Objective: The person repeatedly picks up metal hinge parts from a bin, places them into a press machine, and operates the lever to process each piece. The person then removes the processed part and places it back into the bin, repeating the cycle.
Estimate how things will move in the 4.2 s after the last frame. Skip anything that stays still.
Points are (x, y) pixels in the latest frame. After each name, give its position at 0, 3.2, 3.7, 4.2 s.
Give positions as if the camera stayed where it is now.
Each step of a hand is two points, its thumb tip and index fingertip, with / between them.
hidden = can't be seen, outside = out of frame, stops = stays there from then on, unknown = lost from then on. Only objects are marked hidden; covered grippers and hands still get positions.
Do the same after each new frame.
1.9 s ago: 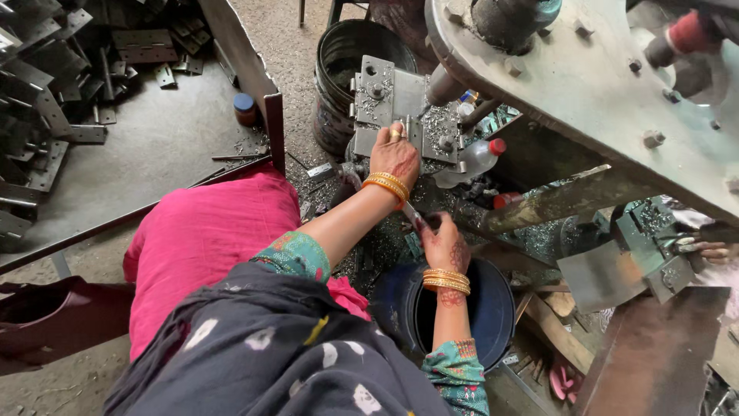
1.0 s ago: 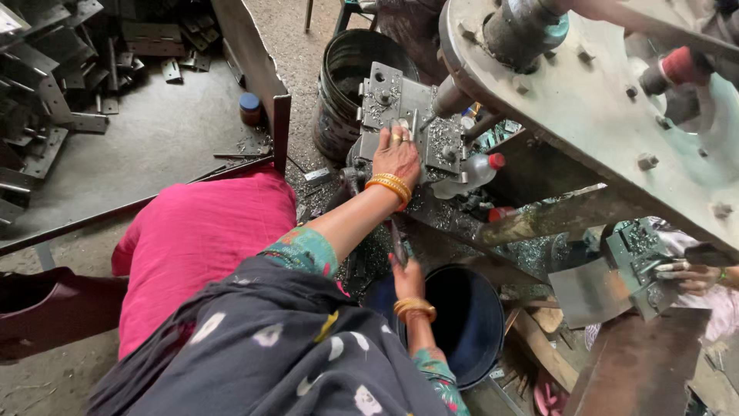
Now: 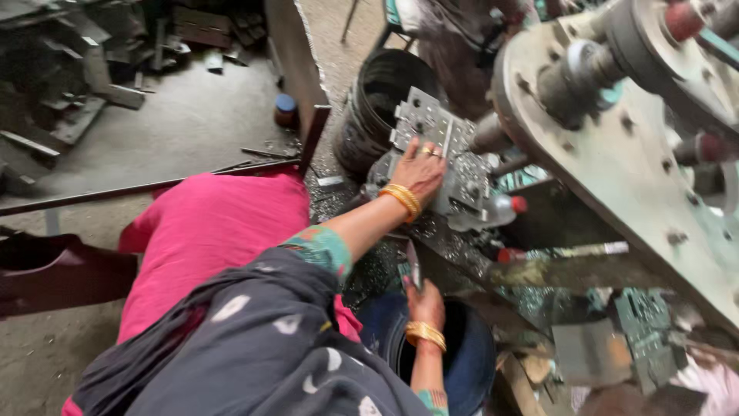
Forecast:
metal press lever: (413, 263) hidden hidden (429, 233)
folded steel hinge: hidden hidden (252, 67) (233, 99)
left hand: (437, 174)/(437, 165) (245, 92)/(241, 86) (242, 88)/(246, 75) (199, 130)/(187, 98)

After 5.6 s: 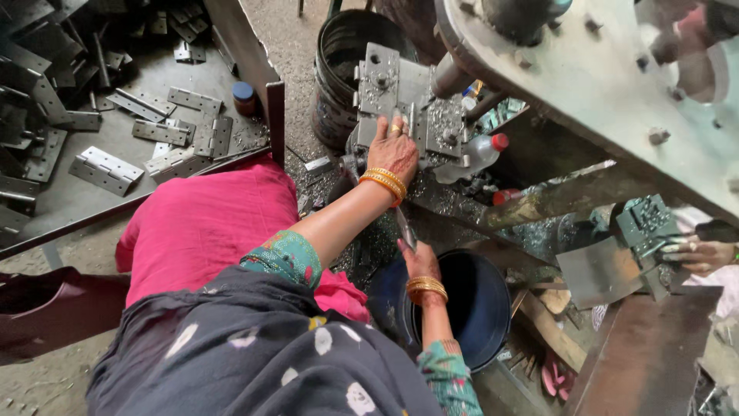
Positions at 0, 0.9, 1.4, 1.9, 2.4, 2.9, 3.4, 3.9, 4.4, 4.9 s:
metal press lever: (404, 228) (418, 212) (421, 220) (420, 214) (421, 213) (417, 213) (407, 229) (408, 217) (415, 221) (418, 218)
steel hinge: (409, 120) (422, 86) (415, 150) (419, 139) (416, 125) (421, 110) (420, 99) (417, 84) (414, 91) (427, 81)
steel hinge: (214, 135) (214, 135) (214, 135) (214, 135) (214, 135) (214, 135) (214, 135) (214, 135) (214, 135) (229, 125)
left hand: (411, 146)/(404, 134) (415, 120)/(412, 108) (404, 176)/(410, 158) (422, 161)/(410, 160) (412, 157)/(401, 157) (415, 144)/(408, 139) (416, 128)/(408, 117) (410, 114)/(408, 101) (393, 117)/(388, 111) (222, 122)/(218, 123)
right hand: (404, 237)/(412, 248) (409, 236)/(421, 249) (439, 216)/(445, 219) (436, 212)/(444, 214) (424, 220)/(437, 221) (409, 238)/(419, 245) (408, 233)/(419, 244) (406, 232)/(418, 243) (407, 235)/(420, 246) (415, 235)/(426, 249)

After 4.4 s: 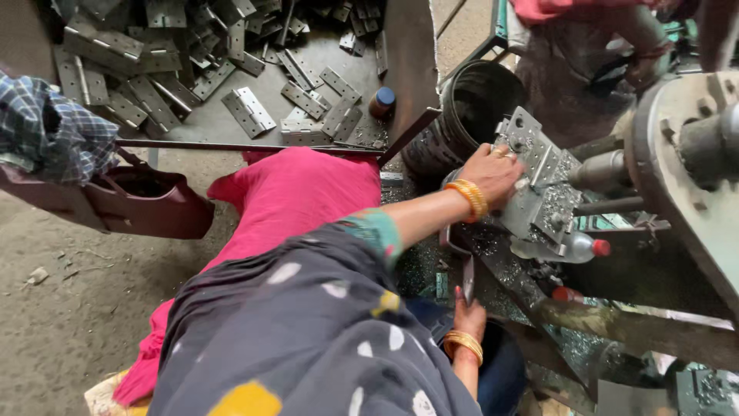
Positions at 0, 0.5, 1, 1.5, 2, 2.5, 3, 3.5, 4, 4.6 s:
metal press lever: (468, 277) (473, 276) (475, 279) (486, 281) (473, 278) (469, 287) (480, 280) (470, 278) (492, 278) (493, 279)
steel hinge: (535, 165) (552, 163) (552, 163) (552, 163) (552, 163) (552, 163) (552, 163) hidden hidden hidden
steel hinge: (342, 120) (350, 117) (468, 160) (528, 199) (534, 196) (536, 198) (540, 190) (552, 163) (520, 239) (533, 205)
left hand: (508, 181)/(505, 173) (344, 111)/(339, 110) (450, 171)/(454, 166) (514, 221)/(503, 219) (510, 221)/(498, 218) (515, 219)/(508, 211) (523, 204)/(518, 190) (528, 186)/(528, 172) (512, 245)/(519, 238) (505, 233)/(494, 232)
right hand: (456, 286)/(460, 301) (464, 291)/(467, 309) (469, 291)/(471, 304) (476, 290)/(480, 301) (468, 288)/(470, 304) (468, 287)/(469, 300) (464, 289)/(466, 302) (471, 286)/(474, 298) (487, 286)/(494, 297) (485, 285)/(494, 295)

